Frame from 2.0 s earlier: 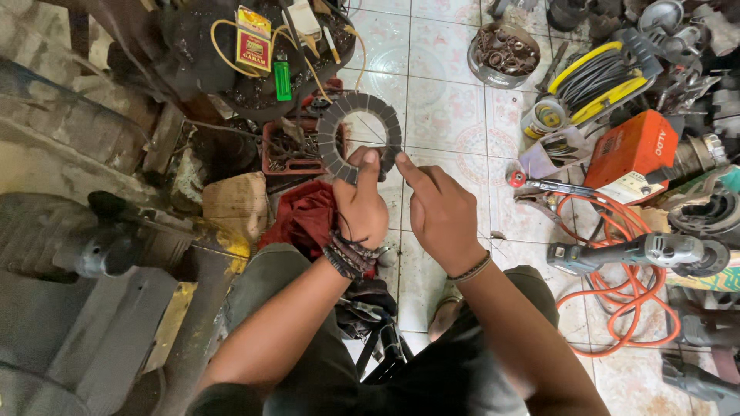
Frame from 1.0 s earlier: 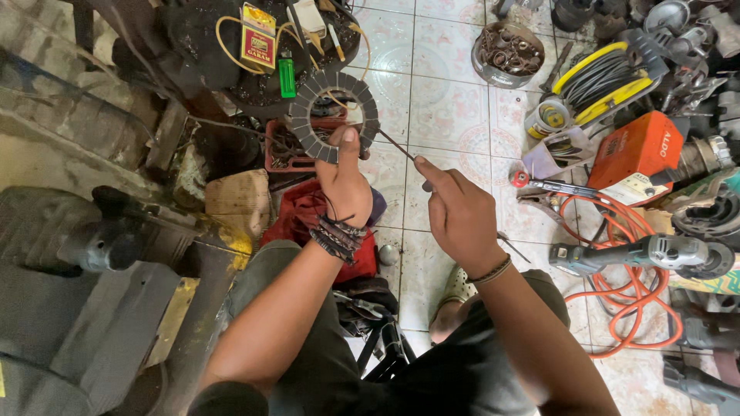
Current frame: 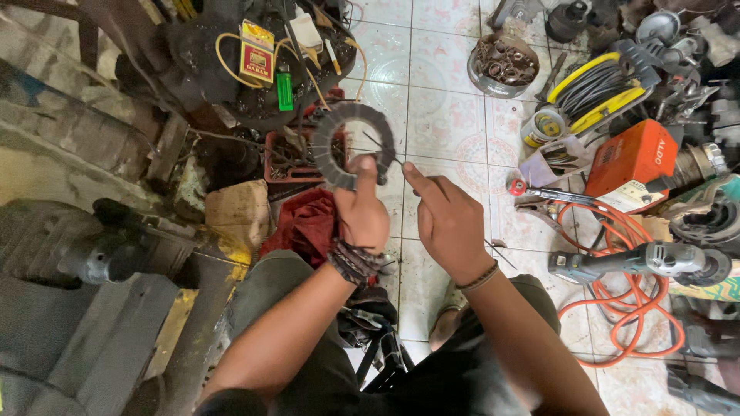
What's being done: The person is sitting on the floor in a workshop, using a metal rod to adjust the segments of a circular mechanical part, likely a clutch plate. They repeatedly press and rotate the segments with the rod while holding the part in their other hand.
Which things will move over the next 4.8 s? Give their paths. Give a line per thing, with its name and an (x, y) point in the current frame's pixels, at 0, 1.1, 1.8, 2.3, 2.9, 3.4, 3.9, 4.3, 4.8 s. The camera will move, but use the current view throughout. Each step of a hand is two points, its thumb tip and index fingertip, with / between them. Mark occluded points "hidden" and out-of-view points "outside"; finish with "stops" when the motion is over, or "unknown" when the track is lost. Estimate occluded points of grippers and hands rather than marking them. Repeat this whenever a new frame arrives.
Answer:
segmented ring-shaped clutch plate: (354, 146) (364, 151) (343, 141) (352, 141) (335, 134) (358, 132) (358, 134) (334, 127) (350, 134)
thin dark hacksaw blade: (439, 200) (440, 200) (438, 200) (442, 202) (451, 207) (458, 189) (457, 195) (449, 200) (445, 199)
left hand: (368, 158)/(362, 155) (372, 179)/(377, 187) (360, 167)/(360, 174) (369, 163)/(372, 178) (352, 154)/(352, 162) (371, 146)/(370, 128) (370, 155)/(356, 128) (344, 152)/(329, 135) (352, 164)/(342, 155)
right hand: (429, 190)/(405, 169) (428, 192)/(404, 169) (430, 190)/(405, 169) (431, 192)/(408, 168) (436, 194)/(410, 175) (457, 185)/(439, 162) (448, 184)/(425, 161) (437, 190)/(414, 168) (435, 189)/(410, 168)

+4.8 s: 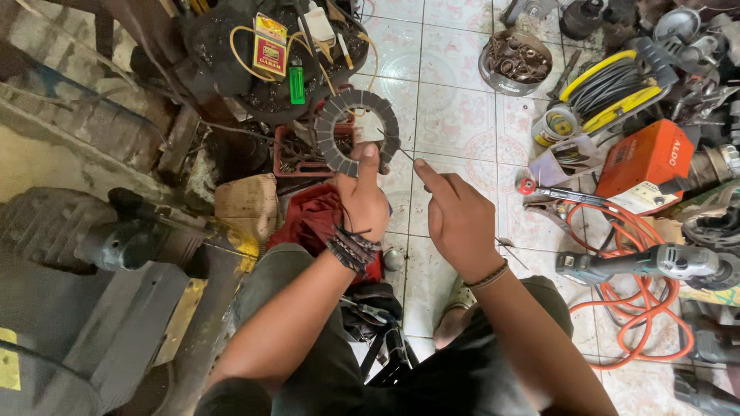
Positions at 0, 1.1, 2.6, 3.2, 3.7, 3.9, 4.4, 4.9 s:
segmented ring-shaped clutch plate: (357, 133) (329, 116) (353, 129) (377, 144) (330, 107) (344, 111) (380, 131) (367, 120)
thin dark hacksaw blade: (451, 198) (456, 201) (449, 202) (442, 190) (465, 196) (470, 189) (465, 190) (463, 195)
left hand: (359, 163)/(349, 154) (344, 140)/(339, 137) (369, 150)/(375, 161) (388, 157)/(396, 166) (341, 148)/(336, 137) (349, 135)/(339, 112) (386, 149)/(400, 143) (370, 149)/(372, 145)
right hand: (442, 188)/(417, 167) (449, 195)/(425, 172) (437, 190)/(416, 166) (434, 184)/(412, 158) (460, 185)/(442, 159) (467, 180)/(450, 153) (460, 181)/(436, 162) (457, 185)/(435, 162)

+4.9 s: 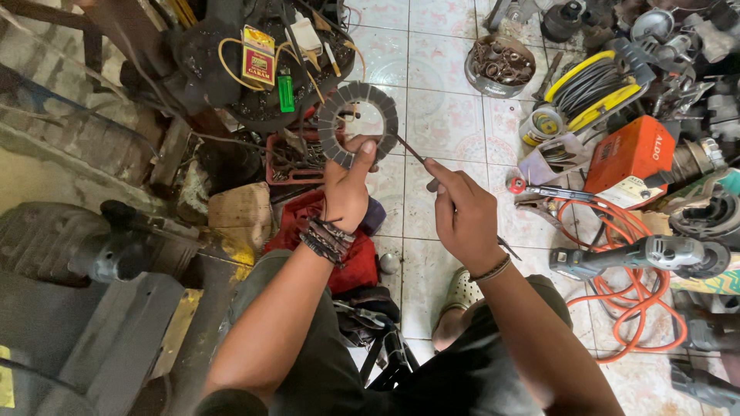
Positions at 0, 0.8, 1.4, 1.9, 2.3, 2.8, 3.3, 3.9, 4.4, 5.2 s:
segmented ring-shaped clutch plate: (357, 125) (342, 128) (324, 119) (339, 119) (344, 121) (350, 126) (353, 126) (339, 121) (379, 137) (417, 165)
thin dark hacksaw blade: (453, 194) (450, 201) (467, 210) (455, 200) (454, 197) (456, 199) (457, 201) (474, 199) (465, 194) (472, 178)
left hand: (361, 153)/(364, 148) (362, 140)/(357, 139) (337, 149)/(334, 144) (349, 146)/(344, 142) (349, 137)/(351, 136) (353, 142)/(351, 145) (353, 142)/(357, 145) (342, 132)/(350, 141) (381, 154)/(390, 153) (406, 161)/(412, 133)
right hand: (447, 184)/(425, 163) (440, 191)/(417, 168) (445, 191)/(421, 172) (444, 190)/(420, 168) (444, 189)/(418, 168) (443, 193)/(418, 175) (444, 194)/(418, 177) (464, 190)/(437, 172) (451, 184)/(427, 166) (473, 154)/(458, 152)

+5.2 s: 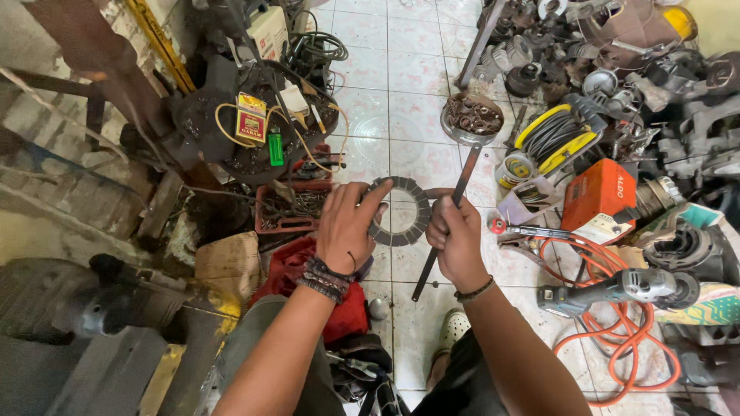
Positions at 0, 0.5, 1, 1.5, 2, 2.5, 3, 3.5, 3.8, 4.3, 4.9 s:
segmented ring-shaped clutch plate: (397, 211) (399, 210) (403, 208) (399, 195) (384, 200) (392, 225) (397, 237) (424, 210) (426, 202) (430, 181) (414, 180)
thin dark hacksaw blade: (447, 222) (445, 218) (446, 220) (440, 215) (423, 221) (439, 235) (461, 266) (477, 256) (486, 249) (510, 239) (478, 285)
left hand: (386, 208)/(390, 184) (387, 206)/(383, 174) (410, 223)/(389, 175) (419, 224)/(389, 163) (392, 228)/(369, 166) (409, 251)/(385, 197) (361, 219)/(416, 247) (421, 242)/(430, 243) (409, 226)/(428, 240) (415, 221)/(427, 227) (429, 223)/(401, 270)
right hand: (446, 200)/(433, 198) (432, 204)/(424, 193) (436, 204)/(429, 189) (428, 193)/(423, 180) (411, 195)/(404, 187) (416, 214)/(412, 211) (441, 241)/(430, 240) (470, 227)/(466, 237) (472, 231)/(470, 242) (533, 219)/(481, 207) (480, 247)/(443, 281)

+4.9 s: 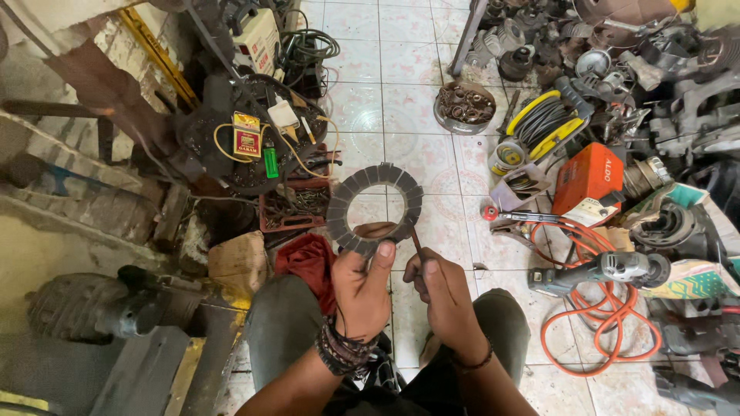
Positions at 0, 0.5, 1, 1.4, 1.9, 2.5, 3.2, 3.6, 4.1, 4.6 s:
segmented ring-shaped clutch plate: (375, 209) (374, 210) (374, 221) (397, 226) (360, 203) (388, 197) (391, 199) (400, 205) (410, 213) (349, 188)
thin dark hacksaw blade: (434, 289) (437, 292) (435, 295) (439, 286) (440, 286) (455, 291) (455, 291) (454, 290) (447, 284) (453, 283)
left hand: (387, 244)/(368, 282) (387, 245)/(398, 231) (389, 253)/(402, 240) (407, 258)/(419, 263) (380, 236)/(391, 220) (388, 237)/(368, 269) (390, 235)/(393, 241) (398, 239)/(384, 268) (404, 241)/(376, 270) (352, 221)/(362, 223)
right hand: (432, 259)/(408, 285) (430, 264)/(410, 290) (427, 269)/(412, 294) (435, 264)/(424, 290) (428, 263)/(415, 287) (441, 271)/(427, 293) (440, 273)/(428, 293) (439, 270)/(427, 289) (431, 265)/(419, 285) (434, 264)/(428, 287)

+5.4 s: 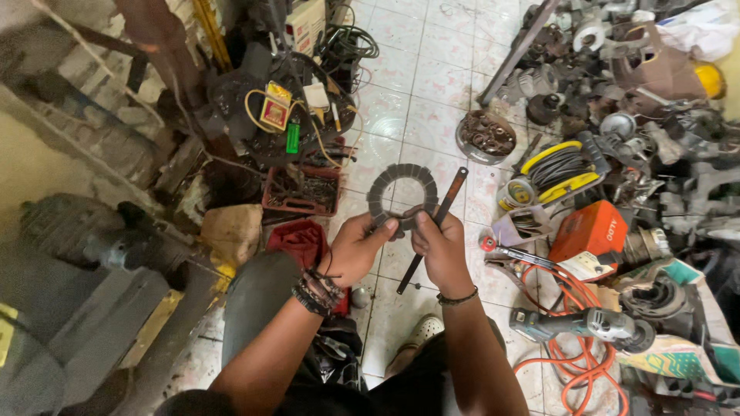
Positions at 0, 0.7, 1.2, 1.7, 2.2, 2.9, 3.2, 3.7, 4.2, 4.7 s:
segmented ring-shaped clutch plate: (402, 198) (400, 205) (392, 200) (385, 196) (388, 199) (378, 189) (379, 188) (405, 254) (383, 217) (388, 210)
thin dark hacksaw blade: (432, 231) (436, 249) (435, 243) (448, 247) (448, 245) (443, 246) (437, 247) (440, 252) (423, 244) (408, 244)
left hand: (395, 220)/(399, 228) (382, 214)/(388, 211) (375, 211)/(381, 208) (367, 206)/(373, 202) (367, 209)/(373, 206) (361, 201)/(367, 195) (372, 212)/(371, 198) (391, 227)/(389, 214) (368, 214)/(369, 212) (367, 209)/(373, 210)
right hand: (420, 213)/(406, 216) (434, 227)/(422, 231) (441, 226)/(418, 228) (429, 225)/(417, 226) (438, 226)/(424, 228) (430, 228)/(421, 220) (427, 229)/(418, 220) (426, 233)/(422, 244) (422, 241)/(421, 210) (406, 250)/(401, 215)

